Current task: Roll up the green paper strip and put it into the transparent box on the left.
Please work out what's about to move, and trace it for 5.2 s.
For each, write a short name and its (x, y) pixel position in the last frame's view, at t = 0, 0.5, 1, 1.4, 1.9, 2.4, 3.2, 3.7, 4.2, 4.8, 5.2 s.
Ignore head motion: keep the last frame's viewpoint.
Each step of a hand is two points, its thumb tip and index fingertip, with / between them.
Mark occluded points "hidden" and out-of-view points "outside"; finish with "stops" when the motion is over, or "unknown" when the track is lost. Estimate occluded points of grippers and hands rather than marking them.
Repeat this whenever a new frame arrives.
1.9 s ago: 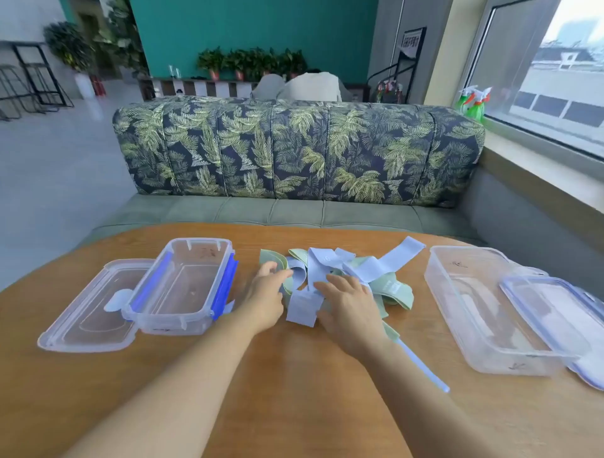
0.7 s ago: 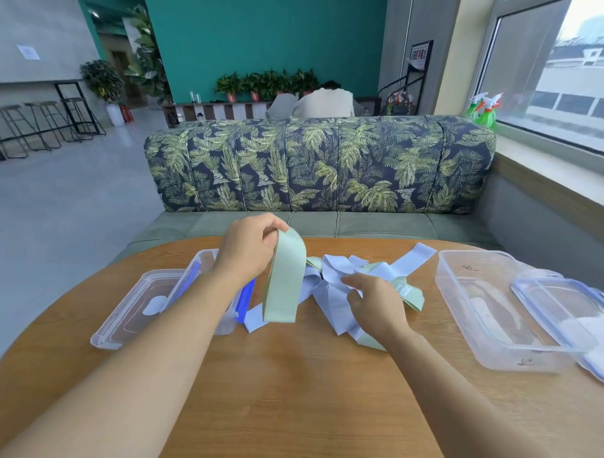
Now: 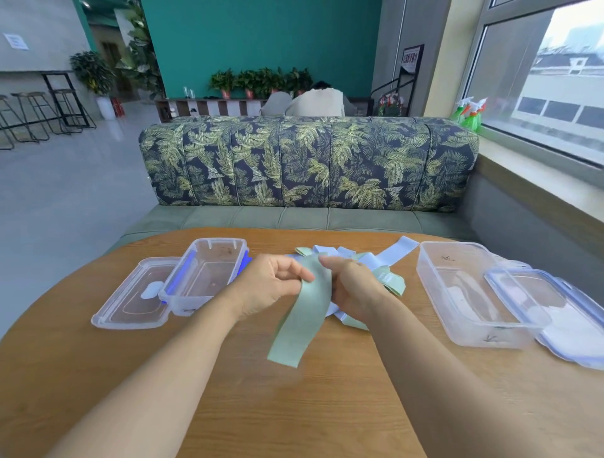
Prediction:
green paper strip: (306, 307) (308, 280) (314, 276) (323, 331) (298, 342) (300, 345) (300, 345) (300, 345) (299, 347) (299, 346) (299, 358)
left hand: (305, 290)/(313, 282) (298, 232)/(305, 237) (304, 253)/(309, 243) (319, 330)/(333, 333) (285, 344)/(295, 338) (281, 328)/(275, 313) (268, 348)/(272, 332) (277, 390)/(289, 371) (300, 420)/(301, 415) (302, 418)/(303, 418) (307, 444)/(304, 439)
right hand: (320, 259)/(307, 267) (310, 285)/(303, 275) (317, 215)/(317, 227) (318, 213)/(315, 223) (306, 270)/(303, 277) (328, 322)/(327, 321) (331, 347)/(325, 340) (333, 376)/(320, 364) (306, 428)/(303, 431) (309, 420)/(309, 431) (314, 443)/(313, 452)

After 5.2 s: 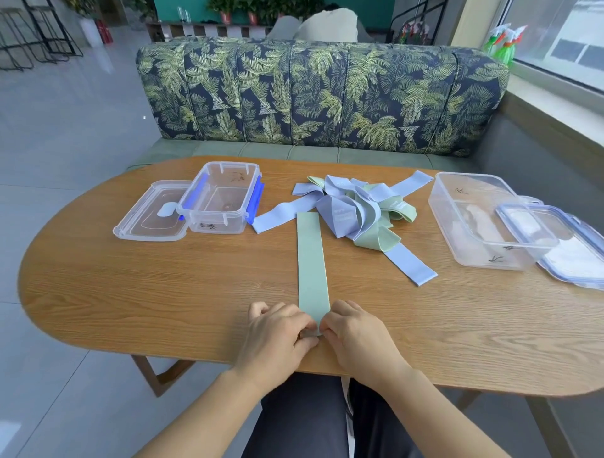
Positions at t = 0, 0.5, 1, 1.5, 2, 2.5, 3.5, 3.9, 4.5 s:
left hand: (321, 331)/(318, 329) (316, 320)/(316, 326) (319, 316)/(307, 319) (316, 317)/(315, 326) (320, 324)/(319, 325) (318, 319)/(315, 329) (317, 313)/(301, 313) (321, 312)/(302, 317) (314, 317)/(313, 319)
right hand: (327, 332)/(325, 339) (324, 320)/(328, 323) (329, 326)/(345, 322) (326, 326)/(337, 323) (331, 324)/(327, 324) (329, 318)/(331, 334) (334, 311)/(333, 314) (321, 318)/(311, 322) (319, 315)/(311, 322)

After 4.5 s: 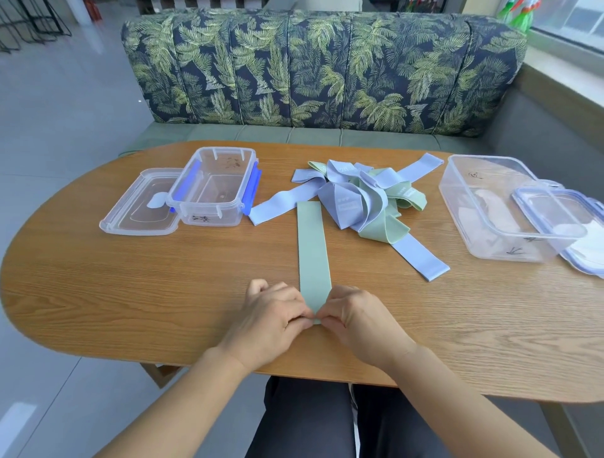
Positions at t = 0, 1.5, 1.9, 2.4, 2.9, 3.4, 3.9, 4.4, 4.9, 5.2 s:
left hand: (316, 318)/(316, 321) (322, 303)/(317, 305) (318, 300)/(319, 306) (307, 295)/(312, 301) (308, 288)/(299, 299) (306, 279)/(292, 292) (308, 282)/(302, 294) (307, 297)/(299, 309) (305, 293)/(295, 312) (307, 305)/(305, 303)
right hand: (322, 316)/(314, 323) (336, 313)/(332, 308) (330, 307)/(330, 311) (329, 300)/(334, 305) (328, 292)/(337, 302) (331, 279)/(345, 295) (330, 283)/(341, 304) (334, 299)/(346, 325) (329, 306)/(339, 319) (329, 308)/(340, 320)

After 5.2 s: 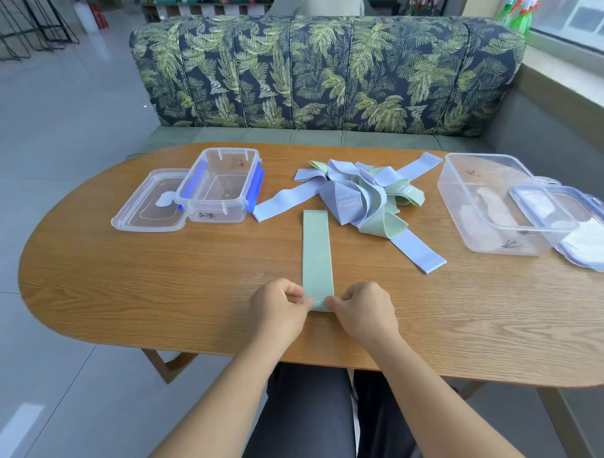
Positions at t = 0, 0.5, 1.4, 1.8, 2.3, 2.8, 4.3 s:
green paper strip: (317, 262) (318, 261) (317, 256) (317, 254) (317, 253) (316, 250) (316, 243)
left hand: (309, 295)/(306, 293) (313, 295)/(304, 293) (308, 279)/(295, 292) (309, 271)/(289, 290) (314, 290)/(319, 281) (315, 275)/(320, 276) (315, 257)/(302, 266)
right hand: (330, 298)/(340, 310) (330, 296)/(335, 306) (340, 276)/(338, 282) (330, 287)/(327, 289) (329, 282)/(326, 287) (335, 280)/(333, 284) (331, 270)/(330, 274)

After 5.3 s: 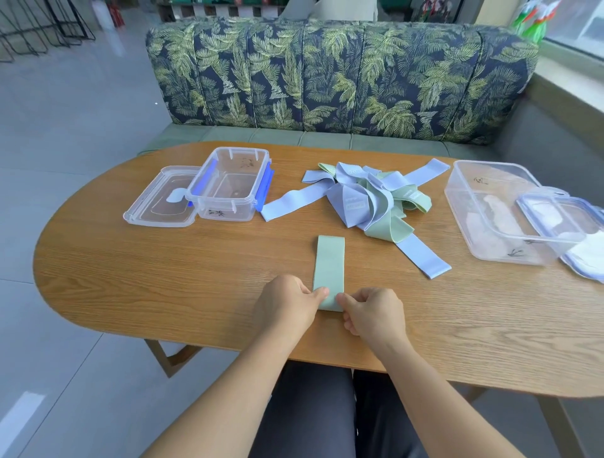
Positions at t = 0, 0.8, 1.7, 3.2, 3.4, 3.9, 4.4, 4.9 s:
green paper strip: (329, 274) (330, 270) (329, 265) (330, 258) (331, 258) (331, 254) (332, 251) (332, 246)
left hand: (325, 284)/(309, 300) (324, 287)/(320, 281) (313, 260)/(310, 281) (329, 266)/(317, 262) (329, 265)/(315, 265) (334, 252)/(318, 260) (326, 251)/(320, 246) (328, 238)/(321, 243)
right hand: (338, 292)/(342, 306) (342, 280)/(345, 301) (335, 279)/(344, 291) (334, 260)/(348, 280) (349, 253)/(349, 277) (337, 261)/(342, 269) (338, 250)/(346, 266) (343, 247)/(341, 253)

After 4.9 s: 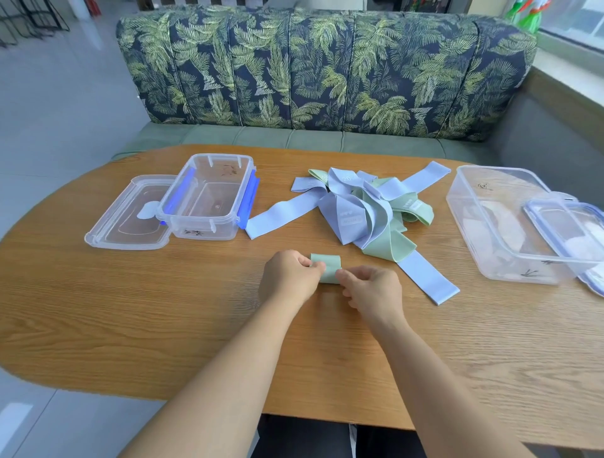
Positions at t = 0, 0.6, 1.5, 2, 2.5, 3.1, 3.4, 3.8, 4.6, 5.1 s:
green paper strip: (327, 269) (325, 266) (326, 261) (324, 259) (271, 261) (215, 230) (224, 214) (241, 216) (200, 252) (195, 254)
transparent box with blue latches: (209, 196) (209, 196) (209, 196) (209, 196) (209, 196) (209, 196) (209, 196) (211, 203) (216, 217) (216, 217)
left hand: (322, 260)/(314, 265) (310, 262)/(310, 280) (329, 255)/(325, 249) (319, 249)/(326, 248) (270, 251)/(281, 249) (211, 217)/(230, 218) (188, 211)/(189, 190) (191, 232)/(200, 228) (173, 233)/(168, 229) (175, 233)/(174, 236)
right hand: (339, 270)/(337, 277) (333, 269)/(335, 274) (336, 247)/(337, 252) (330, 244)/(325, 251) (284, 241)/(283, 245) (228, 231)/(212, 217) (241, 216)/(233, 213) (255, 214)/(247, 209) (196, 234)/(197, 232) (185, 241)/(188, 232)

